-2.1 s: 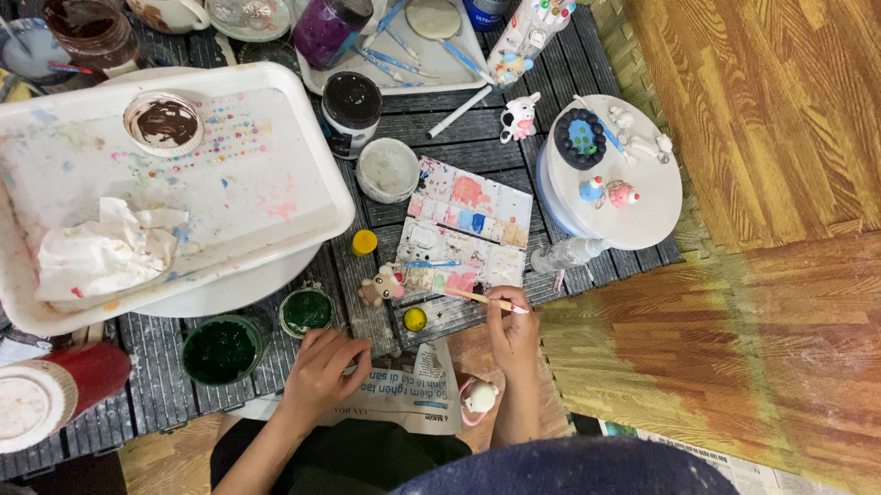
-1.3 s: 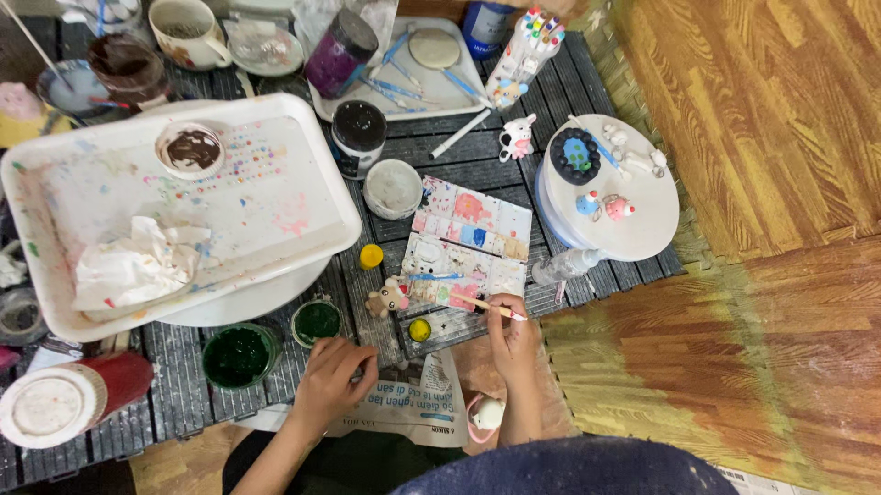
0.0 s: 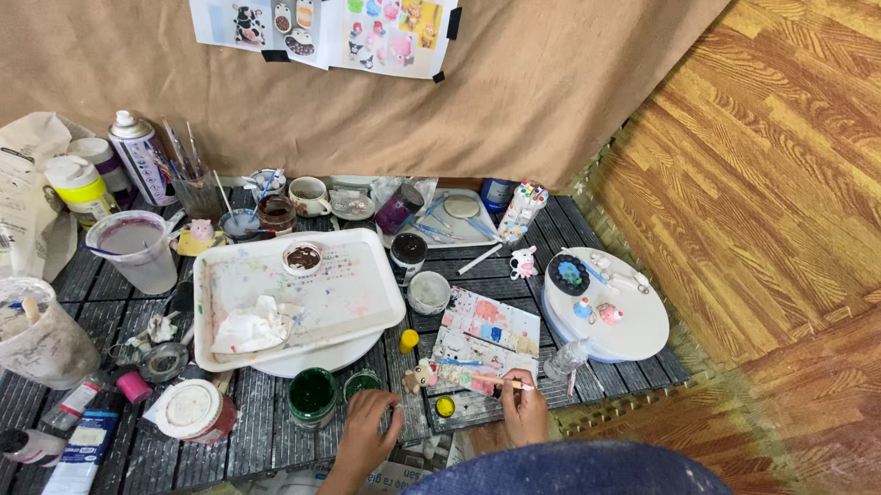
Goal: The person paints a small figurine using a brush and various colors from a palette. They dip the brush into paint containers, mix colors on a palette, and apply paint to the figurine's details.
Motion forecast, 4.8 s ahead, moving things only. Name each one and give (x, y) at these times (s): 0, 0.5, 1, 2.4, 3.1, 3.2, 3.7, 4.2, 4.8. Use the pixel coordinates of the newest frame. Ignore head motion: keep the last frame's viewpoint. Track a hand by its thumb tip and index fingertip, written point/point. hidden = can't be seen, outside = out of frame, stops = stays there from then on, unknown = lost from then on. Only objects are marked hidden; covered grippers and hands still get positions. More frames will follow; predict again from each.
left hand: (397, 412)/(394, 400) (400, 418)/(396, 404) (397, 415)/(394, 402) (392, 410)/(390, 397) (395, 408)/(393, 395) (394, 409)/(393, 396) (396, 407)/(395, 393) (397, 407)/(396, 394) (331, 444)/(298, 445)
right hand: (507, 382)/(508, 380) (511, 388)/(511, 385) (514, 398)/(513, 394) (506, 395)/(506, 391) (508, 393)/(509, 389) (507, 395)/(508, 390) (510, 393)/(509, 391) (511, 401)/(512, 398) (534, 396)/(526, 394)

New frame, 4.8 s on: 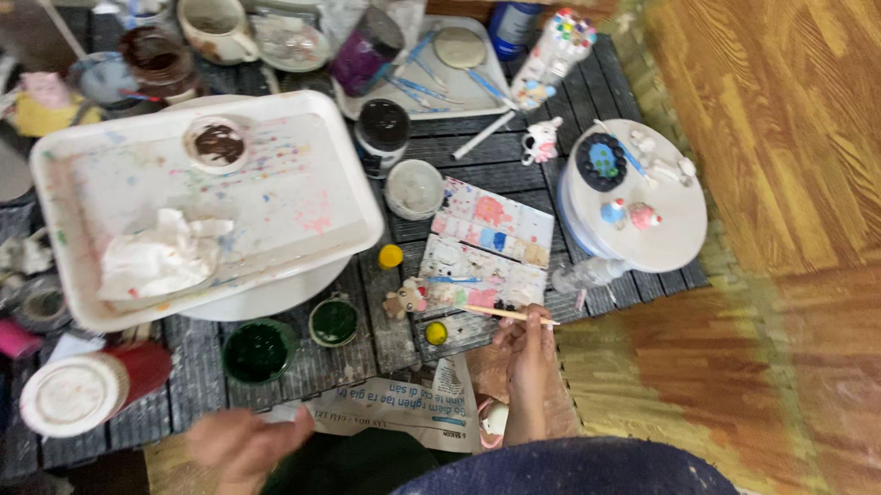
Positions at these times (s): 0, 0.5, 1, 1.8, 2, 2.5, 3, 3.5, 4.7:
wooden paintbrush: (507, 313) (375, 359) (293, 387) (348, 355) (363, 340) (508, 312) (510, 329) (506, 323) (511, 321)
green paint jar: (259, 352) (275, 372) (266, 383) (266, 382) (265, 382) (242, 364) stops
left hand: (304, 404)/(260, 431) (288, 389)/(239, 346) (283, 390)/(229, 351) (279, 390)/(232, 349) (278, 391)/(233, 348) (274, 395)/(175, 394) (368, 375)/(366, 361) (364, 366)/(360, 354) (364, 363)/(360, 352)
right hand: (535, 314)/(525, 310) (397, 352)/(396, 346) (291, 388)/(295, 380) (364, 340)/(362, 342) (392, 316)/(386, 322) (535, 317)/(528, 311) (523, 336)/(523, 329) (516, 330)/(515, 324) (517, 325)/(513, 320)

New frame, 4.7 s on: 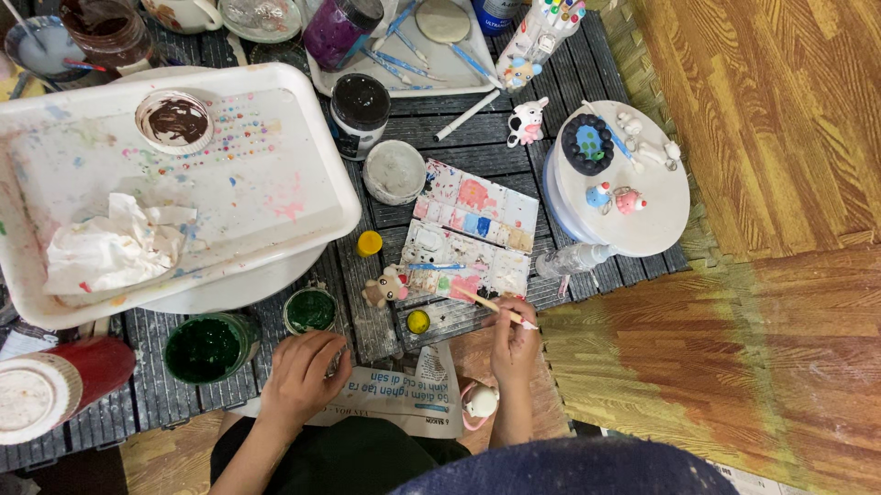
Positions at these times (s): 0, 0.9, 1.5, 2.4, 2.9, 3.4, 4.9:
wooden paintbrush: (496, 307) (491, 306) (502, 308) (336, 319) (285, 341) (255, 340) (336, 330)
green paint jar: (209, 348) (209, 348) (209, 348) (209, 348) (205, 386) (218, 364) (283, 371)
white jar lid with green paint inside: (310, 311) (310, 311) (316, 310) (195, 368) (225, 349) (213, 354) (302, 358)
left hand: (345, 351)/(340, 339) (344, 351)/(339, 337) (338, 336)/(314, 289) (236, 404)/(101, 387) (264, 373)/(161, 363) (268, 355)/(179, 328) (322, 380)/(238, 319)
right hand: (502, 311)/(498, 306) (499, 309)/(498, 304) (512, 311)/(511, 305) (334, 307)/(326, 320) (229, 405)/(231, 327) (223, 407)/(196, 332) (301, 411)/(301, 326)

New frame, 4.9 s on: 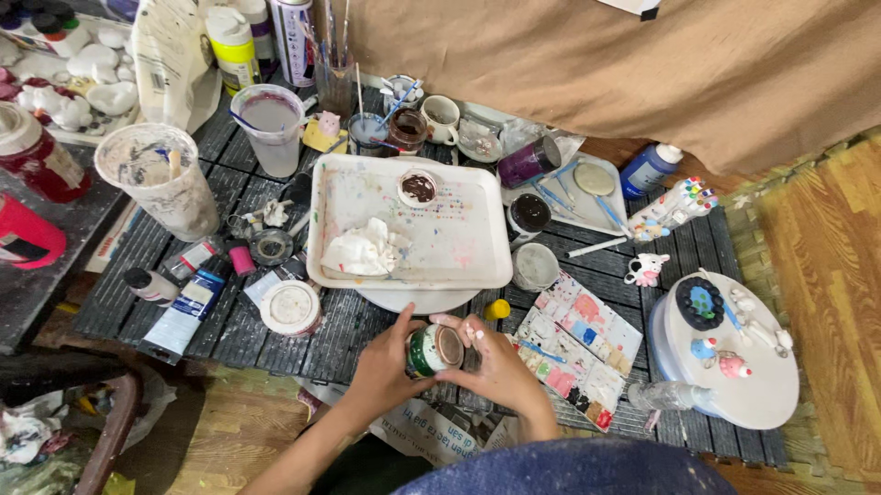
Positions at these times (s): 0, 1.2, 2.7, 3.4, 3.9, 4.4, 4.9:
wooden paintbrush: (476, 334) (387, 339) (271, 250) (379, 248) (414, 282) (383, 252) (368, 224)
green paint jar: (421, 353) (346, 363) (301, 352) (274, 322) stops
white jar lid with green paint inside: (440, 348) (357, 361) (299, 338) (266, 314) stops
crumpled white tissue: (365, 249) (365, 249) (365, 249) (365, 249) (365, 249) (411, 265) (428, 249)
large paint-stained white tray: (409, 224) (409, 224) (409, 224) (417, 247) (421, 231) stops
red paint jar with white lid: (292, 308) (292, 308) (272, 282) (311, 279) stops
left hand: (436, 381)/(409, 304) (369, 382)/(318, 331) (329, 357)/(260, 312) (320, 357)/(288, 350) (405, 310)/(405, 304) (396, 293)/(379, 268) (426, 265)/(397, 259)
right hand: (433, 379)/(453, 322) (336, 396)/(373, 333) (257, 320)/(279, 260) (337, 267)/(365, 247) (420, 279)/(413, 256) (415, 276)/(427, 262) (441, 273)/(447, 259)

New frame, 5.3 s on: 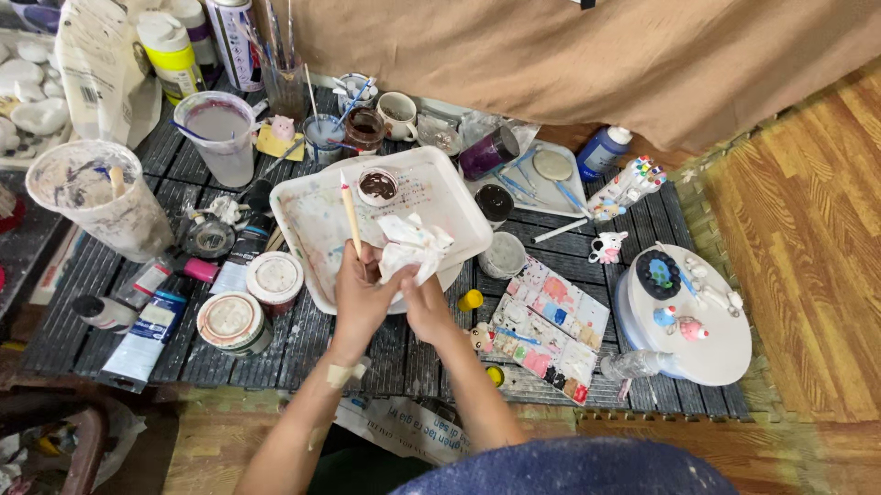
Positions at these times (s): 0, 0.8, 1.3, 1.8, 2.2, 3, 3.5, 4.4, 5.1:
wooden paintbrush: (351, 217) (340, 238) (385, 258) (327, 217) (337, 224) (378, 266) (485, 319) (531, 333) (568, 328)
crumpled white tissue: (412, 249) (402, 256) (413, 262) (355, 248) stops
black-lidded paint jar: (493, 205) (493, 205) (493, 205) (500, 207) (535, 182) (391, 231) (381, 225) stops
left hand: (413, 268)/(376, 260) (403, 273)/(371, 267) (397, 287)/(385, 274) (360, 263)/(336, 248) (358, 271)/(336, 263) (369, 285)/(369, 273) (469, 343)/(471, 335) (483, 301)/(516, 327) (453, 298)/(479, 298)
right hand: (404, 273)/(396, 256) (407, 282)/(403, 239) (386, 303)/(394, 258) (498, 222)/(516, 188) (514, 195)/(561, 165) (389, 271)/(431, 220) (478, 335)/(475, 318) (516, 330)/(523, 313) (558, 333)/(573, 334)

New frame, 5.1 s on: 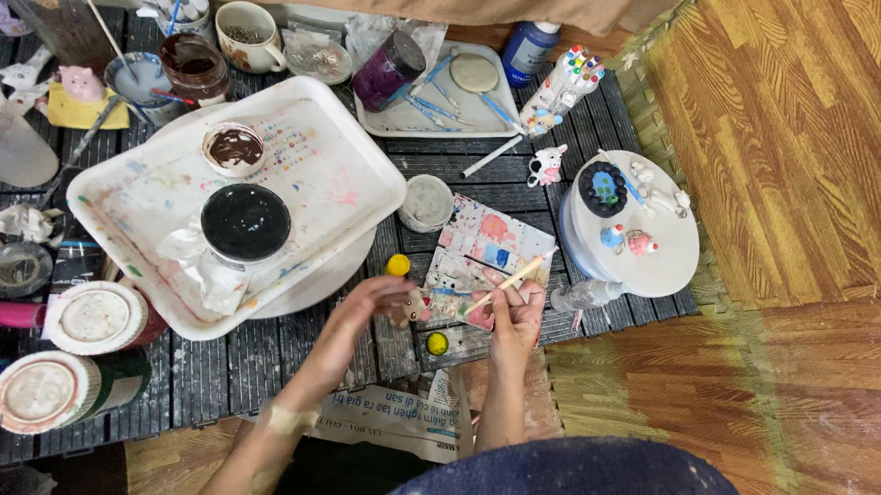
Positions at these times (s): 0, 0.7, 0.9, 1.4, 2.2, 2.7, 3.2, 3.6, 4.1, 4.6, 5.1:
wooden paintbrush: (509, 282) (469, 283) (453, 297) (441, 301) (460, 294) (530, 306) (515, 312) (520, 311) (515, 311) stops
left hand: (367, 298)/(402, 280) (397, 290)/(388, 263) (394, 289)/(388, 264) (389, 289)/(389, 265) (394, 293)/(387, 268) (399, 291)/(385, 261) (402, 308)/(378, 266) (396, 309)/(376, 268) stops
right hand: (499, 289)/(516, 287) (461, 284)/(455, 281) (452, 296)/(447, 290) (433, 296)/(432, 291) (468, 291)/(457, 290) (538, 305)/(531, 304) (515, 311)/(512, 308) (518, 309)/(514, 307) (514, 309)/(509, 307) (513, 310)/(510, 307) (508, 309)/(503, 308)

